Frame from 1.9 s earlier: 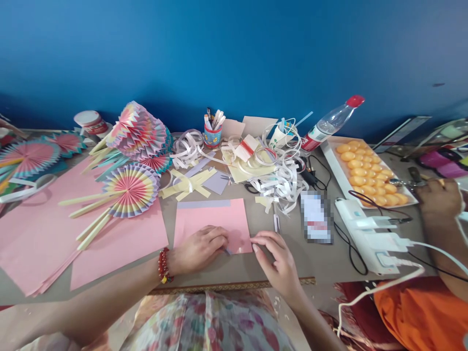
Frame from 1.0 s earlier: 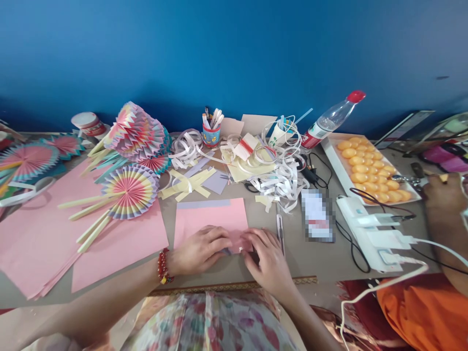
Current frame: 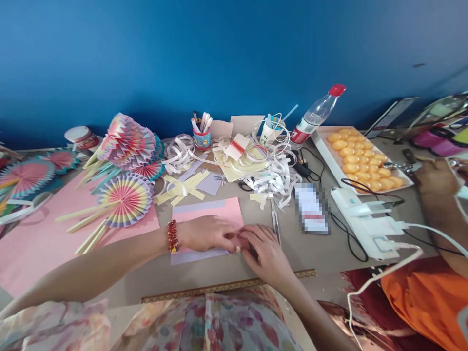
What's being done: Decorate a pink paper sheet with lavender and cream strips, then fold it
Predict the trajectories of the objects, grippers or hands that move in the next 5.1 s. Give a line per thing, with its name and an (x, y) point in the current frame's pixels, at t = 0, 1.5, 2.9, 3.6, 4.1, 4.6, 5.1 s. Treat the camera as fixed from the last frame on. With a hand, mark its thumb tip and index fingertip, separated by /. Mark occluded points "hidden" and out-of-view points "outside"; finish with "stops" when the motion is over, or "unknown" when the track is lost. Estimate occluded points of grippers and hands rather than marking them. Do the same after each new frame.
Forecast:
pink paper sheet with lavender border: (207, 219) (208, 219) (207, 222) (207, 223) (206, 227) stops
lavender paper strip: (199, 255) (198, 257) (222, 249) hidden hidden (176, 262) (176, 261)
left hand: (227, 245)/(235, 251) (222, 247)/(235, 253) (217, 269)/(232, 251) (219, 279)/(233, 249) (223, 291)/(233, 248) (227, 294)/(233, 254) (230, 294)/(234, 252)
right hand: (248, 247)/(239, 238) (250, 245)/(240, 240) (250, 246)/(239, 238) (250, 245)/(238, 239) (248, 252)/(234, 250) (246, 253)/(236, 254) (248, 246)/(234, 247)

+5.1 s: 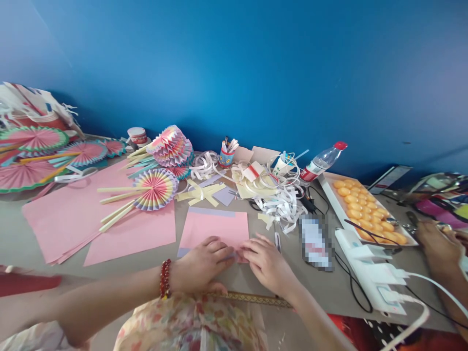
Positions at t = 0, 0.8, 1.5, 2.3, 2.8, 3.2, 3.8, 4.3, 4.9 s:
lavender paper strip: (184, 253) (190, 248) (200, 241) (203, 236) (205, 233) (204, 232) (199, 238) (216, 244) (238, 252)
left hand: (228, 300)/(238, 260) (230, 268)/(237, 258) (233, 255)/(233, 260) (230, 256)/(232, 261) (229, 253)/(231, 260) (230, 252)/(232, 259) (232, 254)/(234, 257) (233, 251)/(234, 251) (232, 248)/(234, 252)
right hand: (252, 257)/(238, 256) (254, 255)/(243, 253) (251, 254)/(244, 252) (252, 253)/(244, 253) (252, 253)/(246, 254) (248, 251)/(245, 253) (252, 251)/(245, 252) (251, 251)/(244, 250) (261, 235)/(253, 234)

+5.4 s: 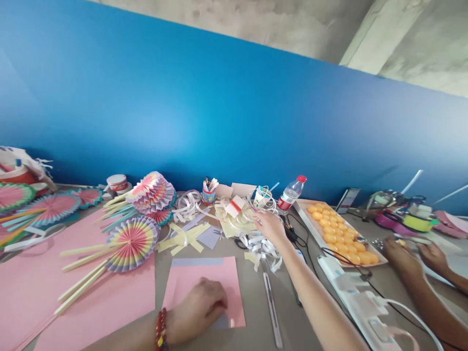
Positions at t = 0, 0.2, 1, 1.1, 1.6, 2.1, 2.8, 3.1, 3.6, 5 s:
small piece of white tape: hidden hidden hidden hidden hidden hidden hidden (216, 213) (227, 224) (240, 270)
left hand: (221, 308)/(225, 312) (223, 289)/(228, 291) (238, 215)/(237, 215) (236, 215)/(235, 216) (233, 218)/(233, 220) (235, 219)/(236, 222) (235, 221)/(233, 224) (224, 210)/(220, 216) (227, 221)/(228, 221) (224, 275)/(230, 274)
right hand: (256, 221)/(251, 219) (253, 218)/(252, 222) (251, 220)/(248, 224) (250, 221)/(247, 224) (245, 223)/(248, 229) (246, 222)/(246, 226) (241, 222)/(242, 226) (255, 215)/(254, 220) (243, 221)/(241, 222) (246, 271)/(248, 278)

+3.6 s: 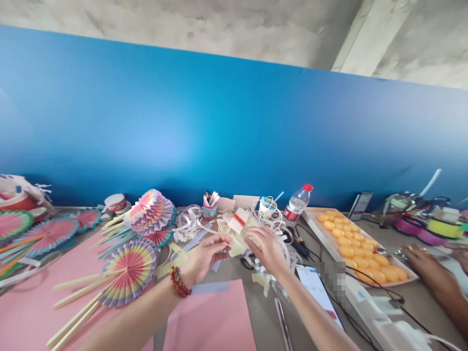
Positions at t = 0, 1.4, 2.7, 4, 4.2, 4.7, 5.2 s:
small piece of white tape: (230, 246) (248, 301) outside stops
left hand: (229, 243)/(231, 242) (229, 309)/(236, 307) outside outside stops
right hand: (247, 240)/(246, 240) (254, 304)/(257, 312) outside outside stops

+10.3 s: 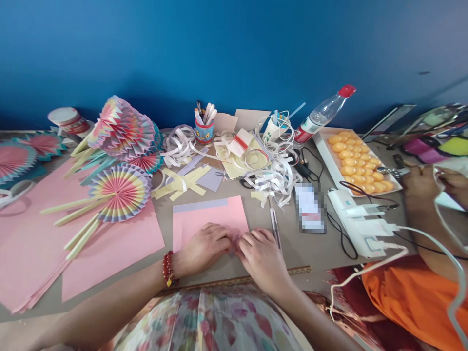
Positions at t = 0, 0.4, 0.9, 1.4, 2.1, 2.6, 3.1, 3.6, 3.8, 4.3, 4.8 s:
small piece of white tape: hidden hidden hidden hidden hidden hidden (234, 240) (251, 259) (249, 256) hidden hidden
left hand: (230, 248)/(230, 251) (230, 247)/(232, 251) (230, 248)/(231, 251) (230, 248)/(231, 250) (225, 237)/(225, 239) (226, 237)/(225, 240) (225, 235)/(225, 238) (223, 235)/(231, 234) (223, 234)/(233, 225) (218, 241)/(229, 241) (222, 240)/(230, 237)
right hand: (240, 247)/(241, 252) (243, 247)/(240, 252) (244, 247)/(239, 252) (243, 247)/(240, 253) (235, 237)/(234, 240) (235, 235)/(234, 239) (246, 242)/(244, 246) (261, 258)/(255, 262) (260, 250)/(253, 255) (242, 251)/(227, 244) (243, 250)/(230, 245)

